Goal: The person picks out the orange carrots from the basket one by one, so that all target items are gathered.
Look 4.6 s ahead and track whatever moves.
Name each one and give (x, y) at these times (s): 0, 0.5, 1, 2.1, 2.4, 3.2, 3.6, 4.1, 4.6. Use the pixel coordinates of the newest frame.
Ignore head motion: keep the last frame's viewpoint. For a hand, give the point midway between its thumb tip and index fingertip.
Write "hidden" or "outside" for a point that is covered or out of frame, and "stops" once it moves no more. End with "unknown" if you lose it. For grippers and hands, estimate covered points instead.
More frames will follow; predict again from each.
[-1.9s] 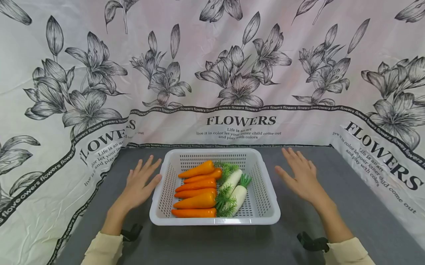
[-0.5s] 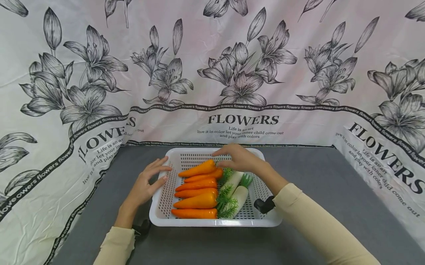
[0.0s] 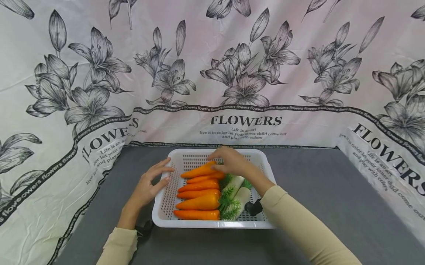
orange carrot: (203, 170) (203, 170) (204, 171) (206, 164) (217, 154) (268, 142) (287, 159) (284, 167) (285, 167)
right hand: (212, 163) (210, 167) (211, 170) (216, 163) (226, 153) (276, 145) (292, 161) (289, 168) (289, 169)

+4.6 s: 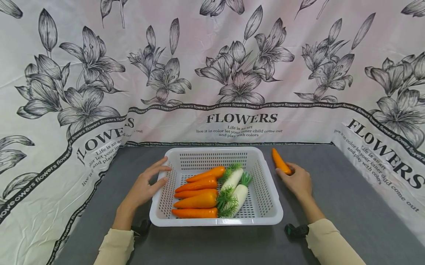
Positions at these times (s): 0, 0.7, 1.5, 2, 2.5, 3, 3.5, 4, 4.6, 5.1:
orange carrot: (199, 201) (199, 201) (199, 201) (199, 201) (199, 201) (199, 201) (198, 201) (198, 202) (198, 202) (200, 188)
right hand: (285, 166) (286, 164) (280, 142) (243, 150) (211, 181) (204, 195) (203, 200) (203, 201) (203, 201) (206, 185)

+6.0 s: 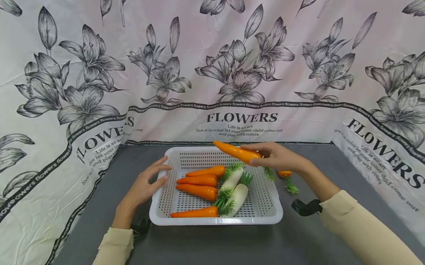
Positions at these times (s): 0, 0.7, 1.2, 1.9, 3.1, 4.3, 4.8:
orange carrot: (240, 153) (281, 147) (295, 155) (292, 160) (292, 162) hidden (292, 163)
right hand: (249, 155) (287, 150) (299, 157) (295, 161) (296, 163) (250, 137) (221, 145)

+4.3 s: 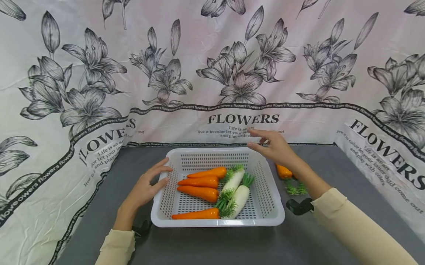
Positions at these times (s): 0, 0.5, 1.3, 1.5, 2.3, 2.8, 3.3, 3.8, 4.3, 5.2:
orange carrot: (210, 173) (210, 173) (210, 173) (210, 173) (210, 176) (209, 178) (208, 177) (204, 162) (209, 151) (213, 141)
right hand: (251, 138) (222, 146) (217, 167) (218, 168) (219, 177) (218, 176) (218, 176) (213, 163) (217, 153) (221, 145)

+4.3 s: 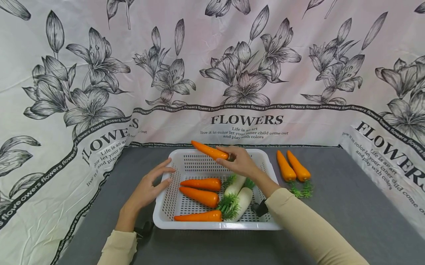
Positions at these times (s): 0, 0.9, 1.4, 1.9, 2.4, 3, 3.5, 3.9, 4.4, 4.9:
orange carrot: (212, 152) (216, 142) (220, 137) (241, 124) (283, 123) (316, 153) (313, 163) (312, 165) stops
right hand: (220, 154) (224, 146) (227, 141) (248, 129) (287, 127) (319, 156) (317, 166) (316, 167) stops

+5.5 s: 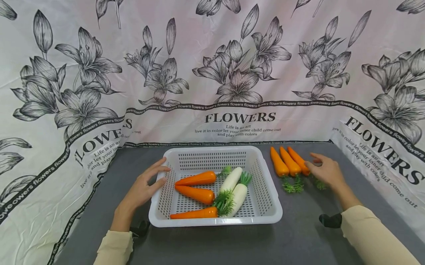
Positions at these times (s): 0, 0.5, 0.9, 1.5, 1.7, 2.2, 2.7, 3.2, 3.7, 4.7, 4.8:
orange carrot: (199, 180) (199, 180) (199, 180) (199, 180) (199, 180) (199, 180) (198, 179) (199, 180) (200, 178) (200, 149) (201, 148)
right hand: (309, 157) (284, 136) (252, 132) (214, 156) (211, 164) (209, 173) (208, 177) (209, 179) (209, 177) (208, 152) (209, 150)

